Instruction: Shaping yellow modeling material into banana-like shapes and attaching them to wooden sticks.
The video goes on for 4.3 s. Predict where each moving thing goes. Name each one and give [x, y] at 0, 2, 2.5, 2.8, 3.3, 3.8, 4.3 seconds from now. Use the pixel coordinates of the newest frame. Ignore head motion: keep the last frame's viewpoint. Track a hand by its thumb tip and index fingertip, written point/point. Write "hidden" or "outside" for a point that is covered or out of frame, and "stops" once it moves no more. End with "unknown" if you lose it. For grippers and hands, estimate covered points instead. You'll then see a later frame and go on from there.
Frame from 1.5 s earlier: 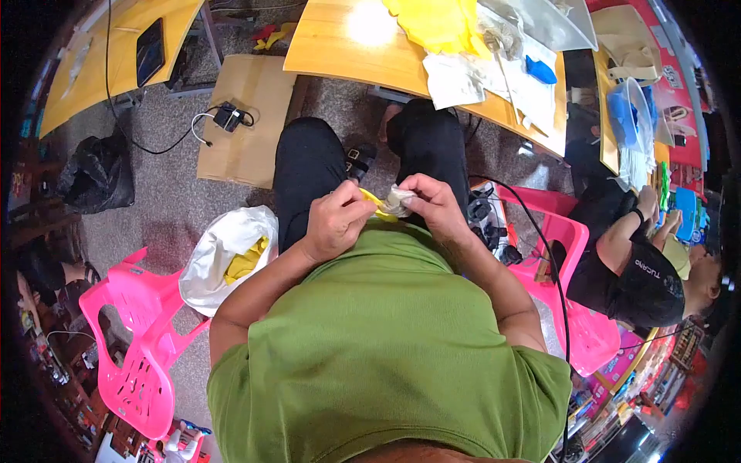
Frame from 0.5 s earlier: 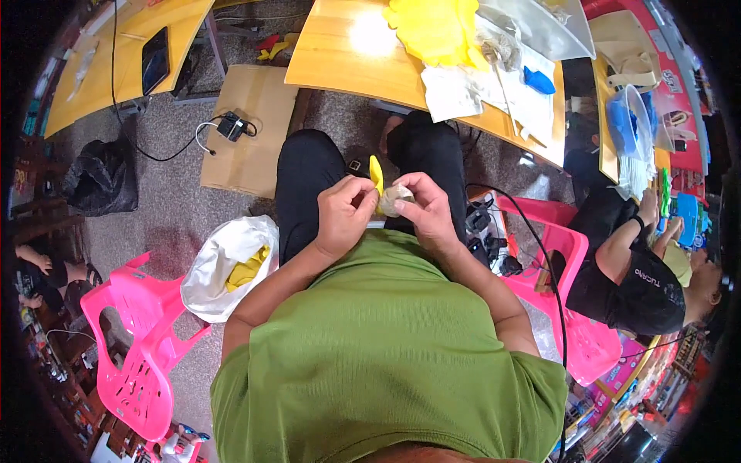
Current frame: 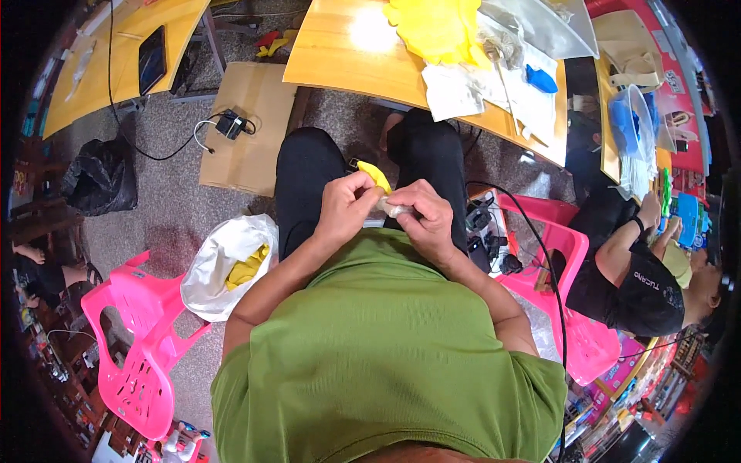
grey-white stuffing wad: [391, 207] [385, 200] [379, 196] [379, 184] [374, 199] [381, 191] [380, 196]
right hand: [399, 214]/[393, 201] [390, 198]/[387, 192] [388, 198]/[382, 188] [387, 187]/[387, 183] [379, 206]/[380, 200] [379, 187]/[384, 185] [381, 187]/[387, 176]

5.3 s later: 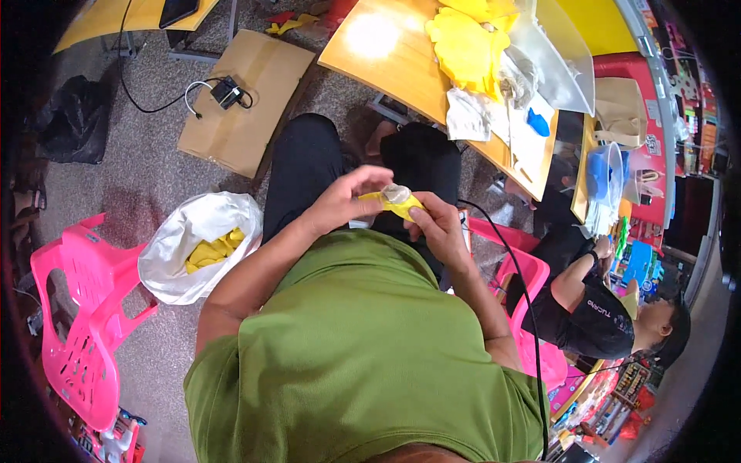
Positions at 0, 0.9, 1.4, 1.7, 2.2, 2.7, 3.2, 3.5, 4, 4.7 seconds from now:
yellow felt banana shape: [395, 205] [384, 216] [382, 228] [377, 232] [376, 221] [420, 190] [423, 208] [414, 211] [399, 218] [399, 224]
grey-white stuffing wad: [396, 193] [399, 209] [392, 221] [395, 220] [398, 219] [442, 197] [435, 204] [423, 201] hidden hidden
left hand: [381, 199]/[388, 173] [389, 226]/[394, 209] [382, 227]/[387, 219] [379, 234]/[382, 230] [381, 227]/[384, 217] [360, 215]/[357, 193] [364, 216]/[361, 203] [408, 225]/[413, 192] [403, 224]/[404, 202] [399, 244]/[399, 224]
right hand: [412, 209]/[403, 200] [399, 219]/[407, 218] [394, 232]/[396, 223] [385, 253]/[387, 239] [392, 233]/[391, 225] [434, 207]/[435, 199] [445, 211]/[446, 208] [427, 218]/[429, 211] [415, 227]/[420, 220] [416, 238]/[424, 229]

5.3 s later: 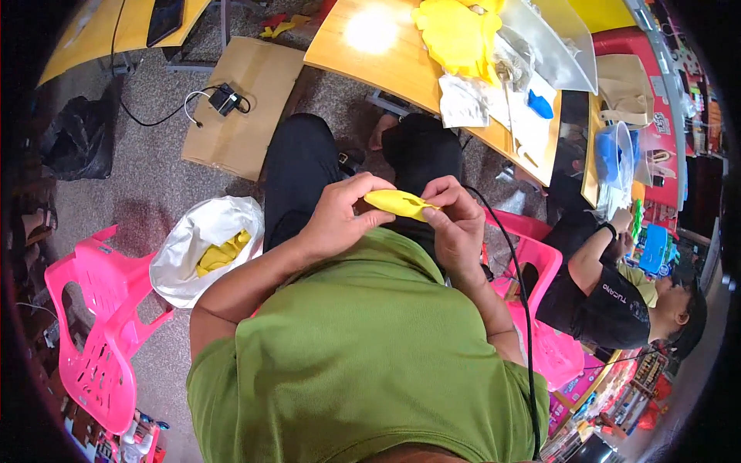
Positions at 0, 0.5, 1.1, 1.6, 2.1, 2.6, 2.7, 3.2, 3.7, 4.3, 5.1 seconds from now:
yellow felt banana shape: [398, 204] [396, 204] [390, 203] [388, 196] [392, 194] [396, 188] [397, 189] [387, 185] [381, 165] [381, 15] [381, 15]
left hand: [391, 217]/[390, 186] [393, 216]/[392, 199] [384, 208]/[384, 202] [377, 201]/[381, 200] [393, 199]/[387, 199] [384, 203]/[383, 191] [382, 200]/[378, 195] [379, 185]/[378, 188] [367, 160]/[362, 158] [326, 155]/[327, 156] [396, 128]/[410, 125]
right hand: [421, 213]/[426, 206] [412, 210]/[406, 198] [402, 209]/[401, 204] [405, 215]/[404, 196] [398, 207]/[398, 193] [412, 189]/[404, 189] [411, 190]/[404, 190] [417, 185]/[401, 179] [387, 165]/[385, 152] [438, 26]/[459, 15] [472, 125]/[463, 123]

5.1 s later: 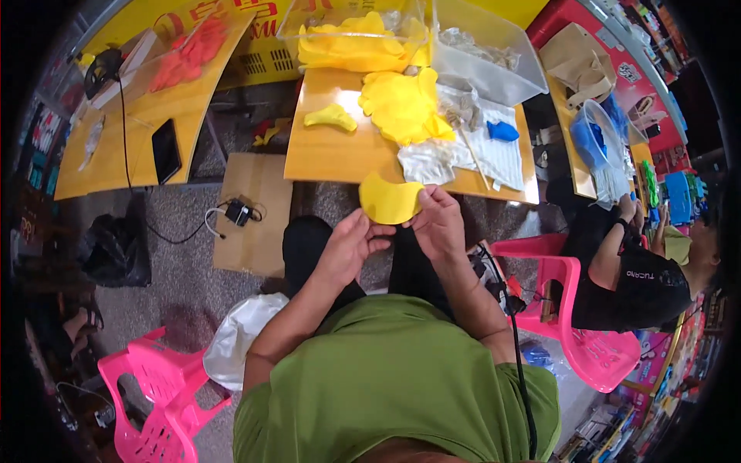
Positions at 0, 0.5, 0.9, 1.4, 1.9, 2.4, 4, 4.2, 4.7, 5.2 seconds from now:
yellow felt banana shape: [390, 200] [367, 246] [364, 259] [360, 245] [356, 259] [351, 253] [367, 263] [362, 265] [368, 253] [354, 261]
left hand: [366, 217]/[380, 208] [365, 236]/[364, 243] [372, 252]/[363, 258] [358, 252]/[356, 256] [355, 249]/[358, 241] [353, 245]/[348, 236] [353, 256]/[370, 247] [348, 257]/[364, 247] [370, 270]/[358, 250] [335, 248]/[341, 250]
right hand: [427, 190]/[420, 192] [374, 267]/[384, 249] [377, 261]/[376, 261] [372, 264]/[375, 262] [361, 276]/[365, 267] [362, 257]/[362, 255] [371, 261]/[370, 245] [363, 266]/[364, 250] [379, 242]/[379, 246] [385, 261]/[387, 266]

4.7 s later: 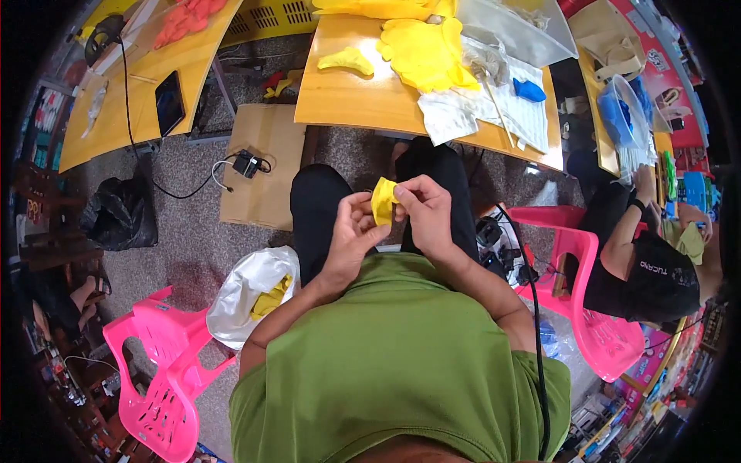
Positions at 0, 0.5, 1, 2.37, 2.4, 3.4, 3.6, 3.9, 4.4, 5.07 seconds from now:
yellow felt banana shape: [383, 201] [367, 210] [361, 196] [369, 208] [369, 209] [364, 226] [373, 220] [370, 210] [382, 205] [375, 216]
left hand: [384, 220]/[371, 198] [347, 195]/[354, 198] [360, 198]/[360, 190] [371, 208]/[368, 197] [370, 210]/[368, 198] [354, 226]/[372, 224] [354, 221]/[368, 211] [372, 228]/[374, 224] [343, 218]/[344, 212] [345, 203]/[348, 195]
right hand: [396, 190]/[395, 194] [401, 211]/[402, 217] [378, 221]/[379, 226] [380, 204]/[385, 203] [379, 205]/[384, 204] [368, 227]/[371, 214] [375, 223]/[378, 213] [384, 204]/[385, 202] [414, 197]/[414, 202] [400, 210]/[400, 205]

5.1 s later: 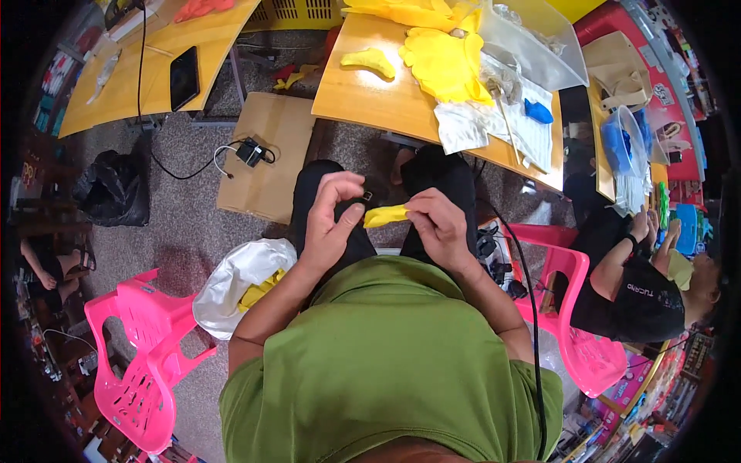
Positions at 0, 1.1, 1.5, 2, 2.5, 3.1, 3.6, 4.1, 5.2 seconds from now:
yellow felt banana shape: [386, 215] [363, 208] [348, 203] [346, 192] [345, 196] [378, 208] [373, 229] [350, 189] [337, 196]
wooden stick: [509, 131] [509, 131] [509, 131] [506, 119] [512, 133] [407, 143] [382, 127] [390, 133] [388, 206]
left hand: [359, 199]/[362, 192] [358, 196]/[363, 190] [345, 190]/[351, 187] [342, 182]/[344, 167] [343, 185]/[344, 178] [371, 208]/[373, 206] [362, 200]/[385, 181] [323, 177]/[327, 168] [334, 182]/[330, 182]
right hand: [411, 212]/[412, 207] [375, 231]/[376, 224] [442, 159]/[446, 166] [515, 139]/[518, 141] [525, 166]/[528, 167] [385, 191]/[383, 191] [380, 197]/[372, 207] [410, 195]/[401, 194] [417, 221]/[414, 225]

